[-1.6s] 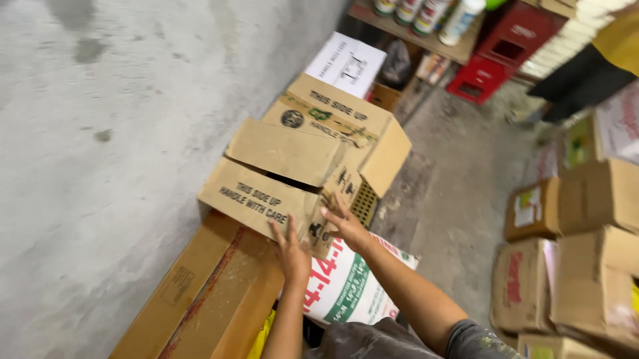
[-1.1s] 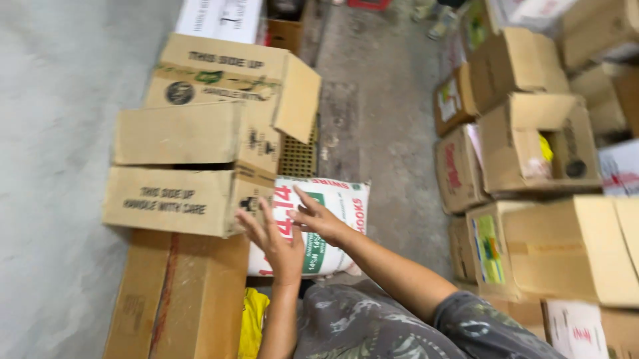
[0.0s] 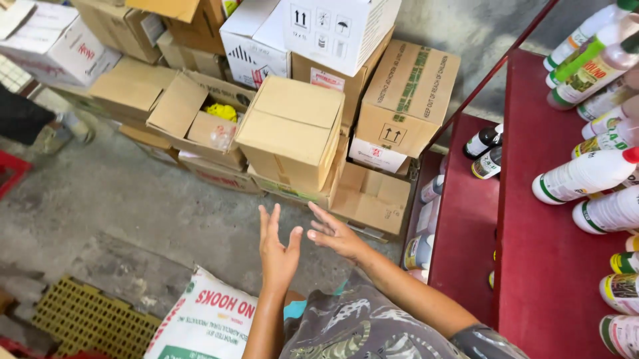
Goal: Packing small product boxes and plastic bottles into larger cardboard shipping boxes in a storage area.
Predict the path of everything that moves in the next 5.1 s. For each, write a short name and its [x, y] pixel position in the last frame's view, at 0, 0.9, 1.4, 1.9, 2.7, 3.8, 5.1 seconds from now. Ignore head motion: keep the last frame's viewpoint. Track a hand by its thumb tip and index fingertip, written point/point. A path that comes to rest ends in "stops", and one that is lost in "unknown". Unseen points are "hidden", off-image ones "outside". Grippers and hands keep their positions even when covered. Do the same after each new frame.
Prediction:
plain brown cardboard box of bottles: [292, 132] [292, 132] [303, 154] [301, 163] [299, 162] [304, 171] [311, 176]
left hand: [297, 228]/[274, 203] [277, 175]/[267, 156] [289, 184]/[286, 163] [300, 173]/[292, 155] [303, 146]/[300, 133] [294, 199]/[302, 187] [314, 187]/[312, 179]
right hand: [312, 236]/[312, 204] [301, 182]/[313, 168] [298, 191]/[309, 169] [301, 189]/[310, 166] [307, 142]/[314, 108] [306, 157]/[309, 126] [346, 174]/[356, 153]

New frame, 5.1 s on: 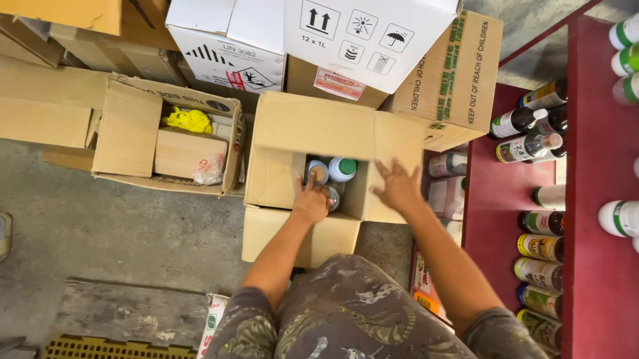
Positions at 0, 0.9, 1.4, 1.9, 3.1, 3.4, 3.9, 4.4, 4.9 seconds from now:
plain brown cardboard box of bottles: [321, 179] [305, 167] [298, 165] [291, 178] [305, 175] [302, 167] stops
white bottle with dark green cap and yellow-green label: hidden [264, 176] [264, 176] [264, 176] [264, 176] [252, 179] [250, 181] [265, 168] [381, 215]
left hand: [332, 199]/[326, 187] [271, 181]/[262, 171] [240, 175]/[227, 159] [225, 204]/[215, 189] [235, 186]/[220, 167] [260, 198]/[253, 174] [259, 206]/[254, 187] [249, 182]/[254, 178] [336, 186]/[344, 191]
right hand: [370, 188]/[379, 158] [348, 196]/[350, 158] [314, 149]/[316, 111] [294, 152]/[286, 96] [271, 198]/[265, 169] [263, 193]/[261, 185] [259, 191]/[257, 187] [287, 186]/[278, 158] [380, 232]/[398, 198]

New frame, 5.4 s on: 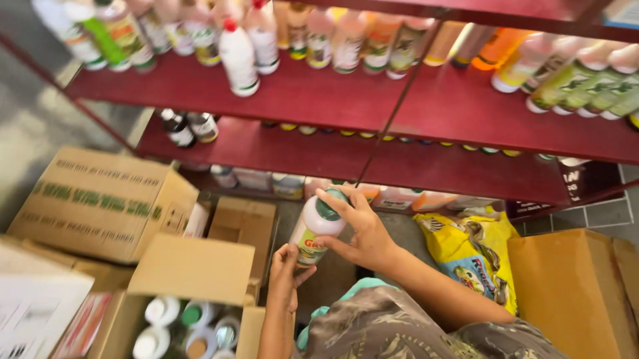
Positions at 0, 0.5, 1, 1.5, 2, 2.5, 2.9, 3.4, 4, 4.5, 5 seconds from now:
white bottle with dark green cap and yellow-green label: [318, 227] [470, 161] [555, 123] [519, 92] [519, 91] [617, 96] [630, 89] [616, 86] [615, 81] [613, 87] [590, 103]
left hand: [291, 247]/[295, 244] [400, 192]/[394, 191] [473, 146]/[460, 150] [473, 119]/[473, 118] [478, 115]/[475, 112] [556, 113]/[544, 111] [563, 110]/[552, 104] [561, 103]/[549, 99] [578, 93]/[572, 83] [577, 96]/[564, 89] [558, 106]/[555, 110]
right hand: [318, 243]/[321, 193] [459, 182]/[480, 138] [535, 140]/[585, 97] [504, 107]/[533, 70] [508, 103]/[537, 75] [600, 117]/outside [610, 108]/outside [594, 105]/[630, 81] [584, 105]/[620, 79] [591, 105]/[626, 81] [578, 113]/[595, 95]

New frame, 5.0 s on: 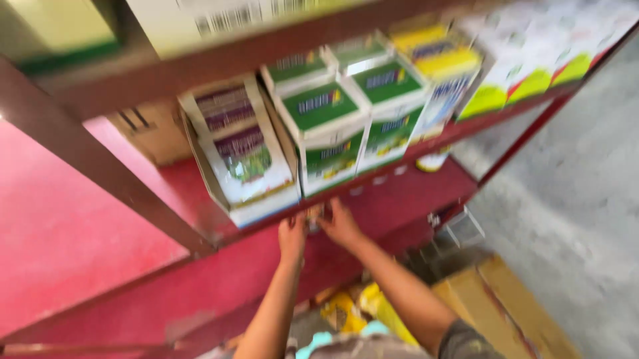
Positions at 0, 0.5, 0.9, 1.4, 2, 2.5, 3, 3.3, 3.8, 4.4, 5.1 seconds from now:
white bottle with dark green cap and yellow-green label: [313, 216] [312, 213] [308, 214] [310, 207] [306, 237] stops
left hand: [301, 214]/[304, 215] [301, 205]/[301, 202] [297, 204]/[297, 199] [298, 203]/[296, 198] [275, 273]/[261, 260] outside outside outside unknown
right hand: [316, 219]/[324, 195] [312, 210]/[323, 185] [310, 210]/[320, 188] [307, 215]/[317, 185] [287, 293]/[293, 251] outside outside outside outside outside outside

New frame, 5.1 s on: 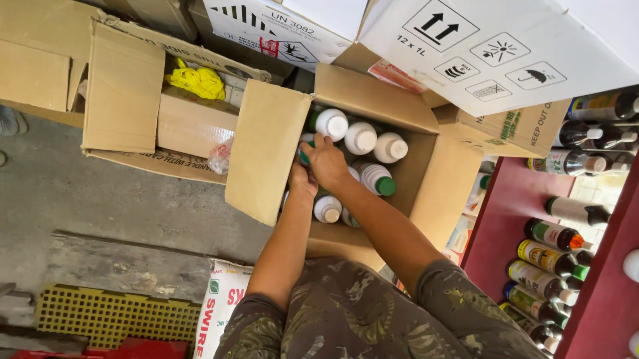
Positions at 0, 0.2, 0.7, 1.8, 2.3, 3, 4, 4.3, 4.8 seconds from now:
white Clearout bottle with bright green cap: [308, 152] [310, 157] [354, 185] outside outside outside outside outside outside
left hand: [293, 152]/[304, 148] [291, 155]/[304, 152] [305, 154]/[319, 153] outside outside outside outside outside outside
right hand: [312, 162]/[303, 146] [317, 175]/[310, 151] [388, 234]/[406, 203] outside outside outside outside outside outside

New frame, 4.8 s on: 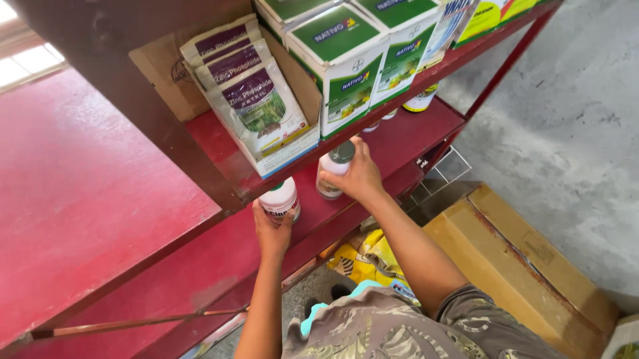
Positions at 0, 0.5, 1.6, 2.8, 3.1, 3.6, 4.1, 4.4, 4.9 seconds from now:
white bottle with dark green cap and yellow-green label: [334, 170] [336, 168] [432, 94] [446, 82] [449, 79] [456, 71] [473, 83] stops
white Clearout bottle with bright green cap: [280, 199] [304, 183] [419, 98] [439, 78] [440, 78] [452, 85] stops
left hand: [294, 211]/[261, 194] [319, 195]/[290, 178] [421, 121]/[397, 97] [443, 101]/[417, 81] [443, 102]/[418, 82] [434, 118]/[408, 101] [407, 135]/[386, 126] [386, 159]/[365, 150] [300, 251]/[277, 245]
right hand: [322, 175]/[347, 139] [328, 171]/[351, 129] [448, 95]/[458, 54] [458, 83]/[466, 43] [460, 81]/[468, 42] [463, 73]/[474, 34] [421, 136]/[438, 117] [395, 169]/[400, 143] [319, 249]/[311, 218]

